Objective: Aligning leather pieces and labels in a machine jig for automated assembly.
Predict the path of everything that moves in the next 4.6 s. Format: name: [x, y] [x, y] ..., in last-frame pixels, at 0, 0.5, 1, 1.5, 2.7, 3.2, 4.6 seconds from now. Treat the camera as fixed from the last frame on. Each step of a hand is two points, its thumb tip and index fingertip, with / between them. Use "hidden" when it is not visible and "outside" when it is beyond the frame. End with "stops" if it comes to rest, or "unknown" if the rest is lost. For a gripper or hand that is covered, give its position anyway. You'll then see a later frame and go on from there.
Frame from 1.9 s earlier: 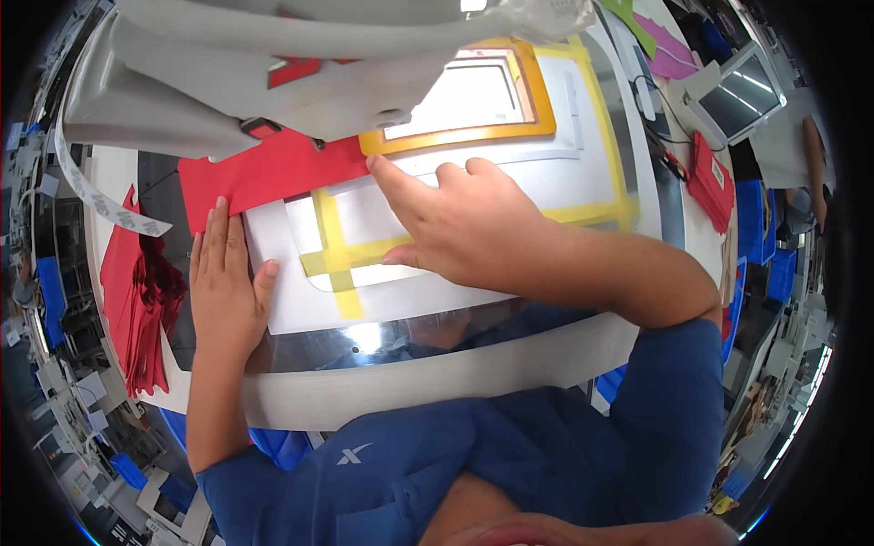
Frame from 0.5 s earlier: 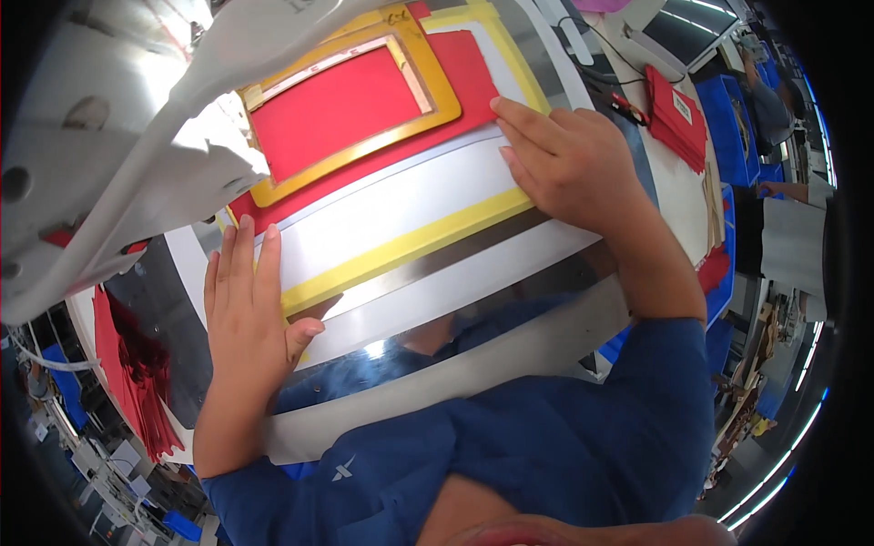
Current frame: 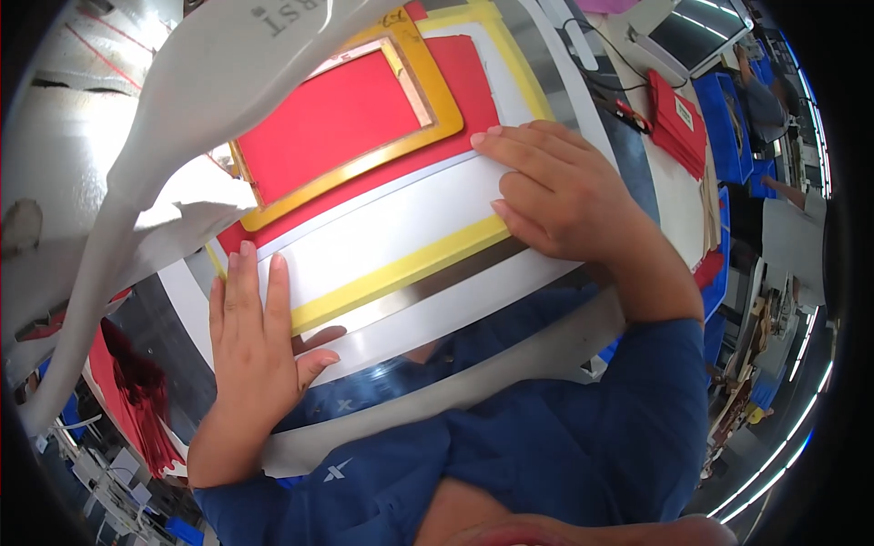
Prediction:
large red leather panel: [348, 126] [344, 130] [345, 133] [335, 147] [348, 133] stops
small red leather piece with white label: [679, 120] [679, 120] [679, 120] [679, 120] [679, 120] [679, 120] [595, 161]
left hand: [342, 356]/[282, 260] [345, 352]/[288, 261] [338, 346]/[289, 264] [341, 344]/[290, 262] [323, 277]/[269, 195] [243, 268]/[203, 211] [404, 308]/[407, 253]
right hand: [505, 201]/[517, 193] [498, 209]/[507, 196] [514, 184]/[526, 169] [501, 207]/[508, 188] [498, 208]/[506, 183] [571, 138]/[576, 120] [626, 165]/[599, 121]

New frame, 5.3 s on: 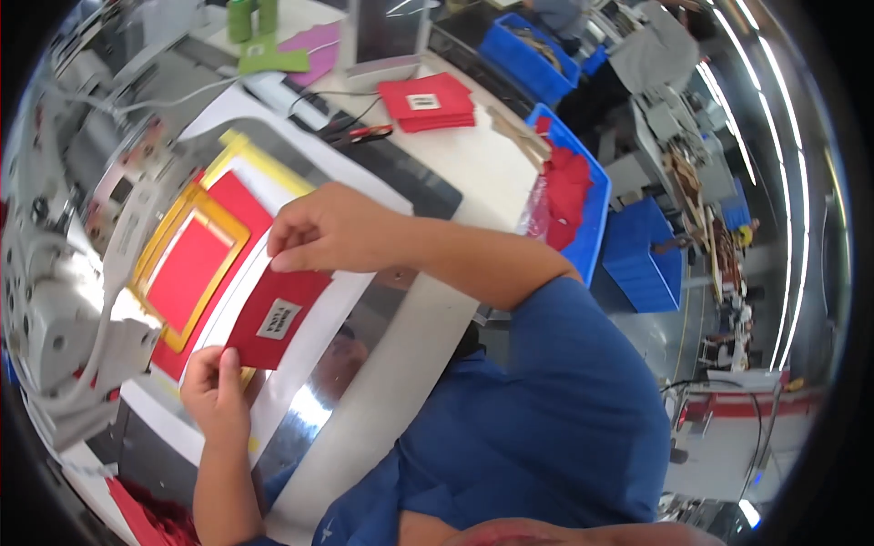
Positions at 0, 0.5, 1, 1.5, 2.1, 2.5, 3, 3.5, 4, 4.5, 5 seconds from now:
small red leather piece with white label: [276, 315] [272, 315] [258, 306] [246, 305] [222, 273] [215, 274] [197, 272] [197, 273] [196, 273] [189, 303] [168, 306]
left hand: [227, 351]/[231, 354] [222, 351]/[228, 354] [211, 346]/[219, 355] [207, 351]/[214, 364] [286, 366]/[243, 329] [244, 357]/[178, 326] [257, 369]/[192, 330] [252, 361]/[180, 329] [241, 354]/[181, 327] stops
right hand: [282, 270]/[282, 259] [285, 269]/[287, 258] [255, 256]/[266, 248] [225, 249]/[235, 246] [215, 211]/[229, 216] [217, 210]/[228, 216] [195, 207]/[205, 214] [197, 204]/[206, 205] [198, 214]/[200, 208] [190, 272]/[179, 276] [194, 295]/[188, 303]

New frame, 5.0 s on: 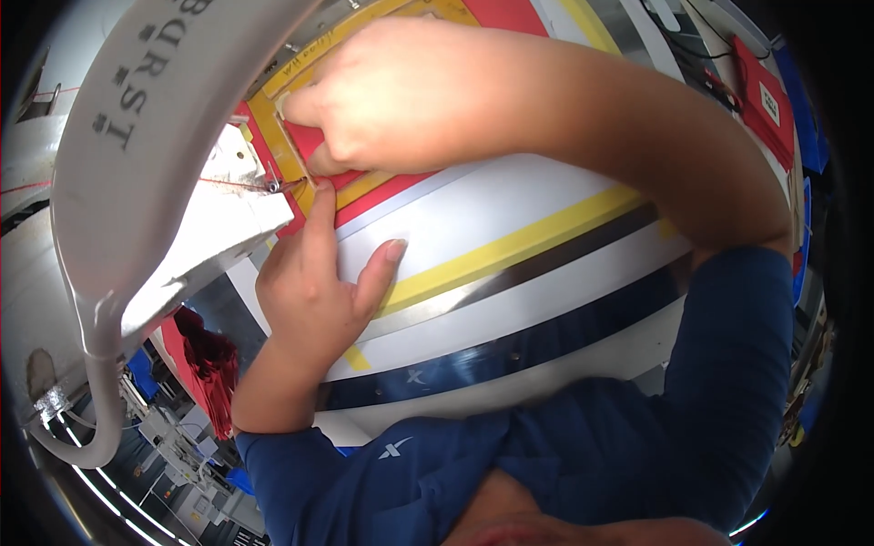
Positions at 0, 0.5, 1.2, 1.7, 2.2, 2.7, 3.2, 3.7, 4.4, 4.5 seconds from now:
small red leather piece with white label: [314, 145] [362, 135] [382, 129] [408, 136] [408, 136] [408, 136] hidden hidden [416, 181] [417, 180]
left hand: [395, 244]/[327, 189] [397, 248]/[325, 190] [480, 282]/[415, 190] [502, 260]/[452, 157] [501, 264]/[459, 163] [497, 262]/[456, 161] [489, 257]/[448, 155] [493, 277]/[456, 162] [504, 342]/[498, 244] [506, 343]/[500, 246]
right hand: [365, 146]/[349, 151] [353, 103]/[335, 109] [359, 96]/[315, 96] [370, 88]/[322, 96] [379, 70]/[320, 85] [290, 127]/[294, 97] [287, 107]/[312, 93] [334, 111]/[323, 104] [398, 158]/[354, 158] [400, 161]/[357, 160]

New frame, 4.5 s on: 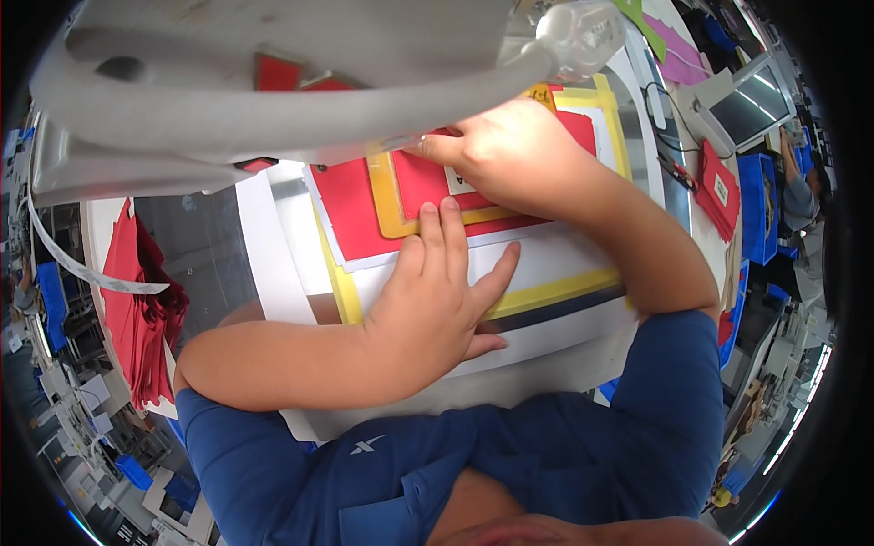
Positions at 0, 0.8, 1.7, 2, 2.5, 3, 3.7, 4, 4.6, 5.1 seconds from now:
small red leather piece with white label: [453, 180] [464, 172] [452, 174] [449, 176] [464, 167] [469, 166] [426, 171] [409, 172] [370, 182] [393, 179]
left hand: [494, 337]/[514, 246] [478, 280]/[479, 183] [469, 282]/[466, 187] [467, 270]/[466, 176] [488, 263]/[480, 174] [489, 260]/[481, 172] [456, 260]/[456, 176] [437, 259]/[438, 176] [389, 275]/[385, 184] [413, 236]/[406, 145]
right hand: [455, 158]/[419, 144] [552, 155]/[559, 143] [533, 197]/[522, 144] [530, 201]/[521, 143] [526, 190]/[523, 140] [526, 181]/[525, 135] [493, 188]/[494, 143] [488, 182]/[477, 140] [451, 195]/[438, 150] [452, 234]/[436, 176]

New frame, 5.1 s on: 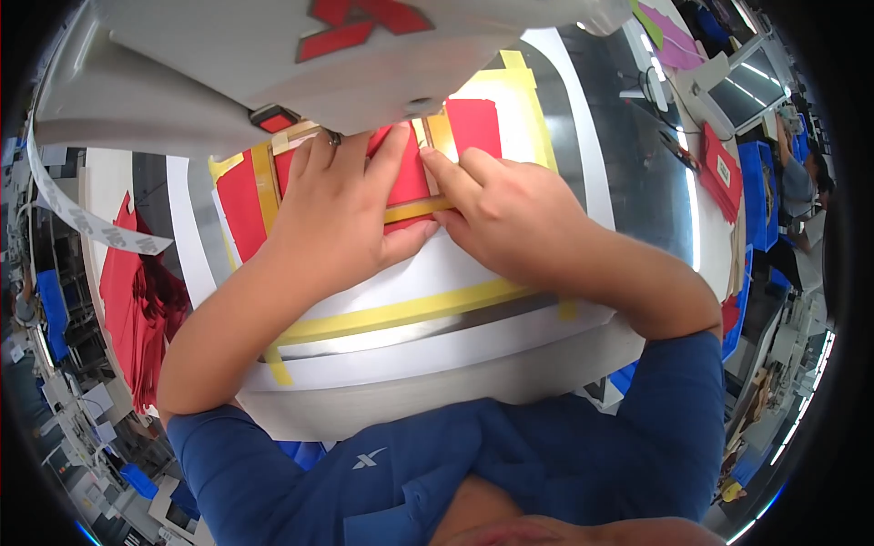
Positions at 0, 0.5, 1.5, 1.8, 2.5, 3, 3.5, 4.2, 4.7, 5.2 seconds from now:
small red leather piece with white label: [389, 167] [380, 174] [386, 168] [393, 160] [395, 169] [397, 171] [391, 168] [359, 126] [356, 92] [353, 97]
left hand: [412, 224]/[401, 130] [397, 213]/[397, 128] [389, 189]/[401, 131] [372, 188]/[386, 144] [372, 193]/[386, 146] [372, 195]/[386, 148] [368, 195]/[383, 146] [341, 145]/[342, 122] [323, 120]/[347, 90] [308, 135]/[300, 113]
right hand: [452, 220]/[433, 161] [447, 213]/[432, 172] [486, 240]/[465, 225] [483, 236]/[456, 219] [465, 242]/[456, 222] [466, 244]/[459, 225] [462, 242]/[453, 225] [431, 201]/[423, 179] [454, 197]/[445, 174] [454, 212]/[446, 186]

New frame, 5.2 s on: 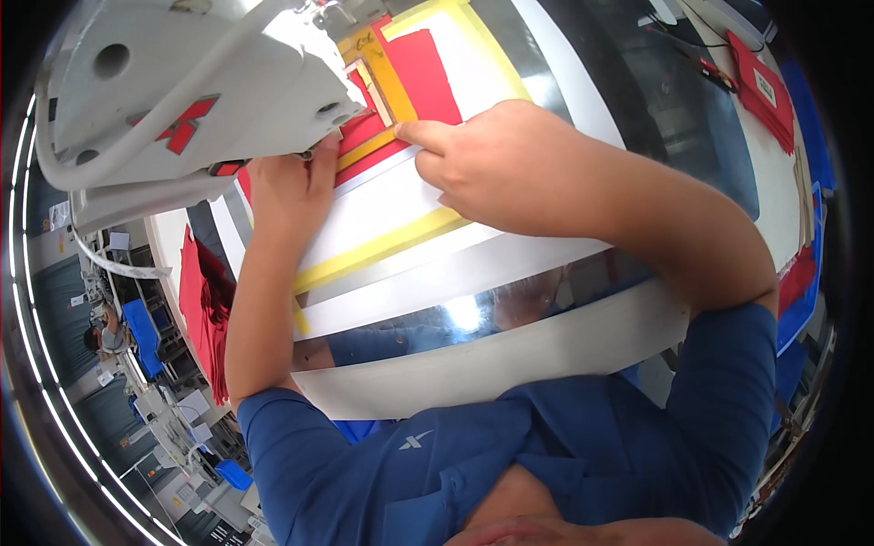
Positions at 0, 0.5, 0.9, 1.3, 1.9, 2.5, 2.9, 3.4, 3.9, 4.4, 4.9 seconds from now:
large red leather panel: [366, 136] [367, 125] [439, 90] [316, 156] [286, 178] [254, 431] [328, 437] hidden hidden hidden hidden
small red leather piece with white label: [355, 98] [350, 108] [422, 66] [312, 151] hidden hidden [335, 441] hidden hidden hidden hidden
translucent white strip: hidden hidden [665, 5] hidden hidden hidden hidden hidden [649, 3] [660, 1] [368, 209]
left hand: [322, 143]/[313, 125] [251, 145]/[242, 140] [322, 121]/[308, 113] [255, 219]/[244, 206] [275, 217]/[278, 199] [236, 440]/[228, 426] [299, 445]/[302, 447] [285, 302]/[272, 285] [503, 200]/[506, 164] [503, 206]/[505, 183] [552, 293]/[559, 213]
right hand: [466, 185]/[451, 161] [479, 191]/[463, 159] [509, 185]/[494, 153] [518, 183]/[487, 137] [519, 161]/[508, 145] [524, 121]/[526, 115] [519, 128]/[520, 112] [520, 163]/[520, 152] [660, 12]/[673, 17] [679, 10]/[687, 19] [435, 177]/[430, 159]

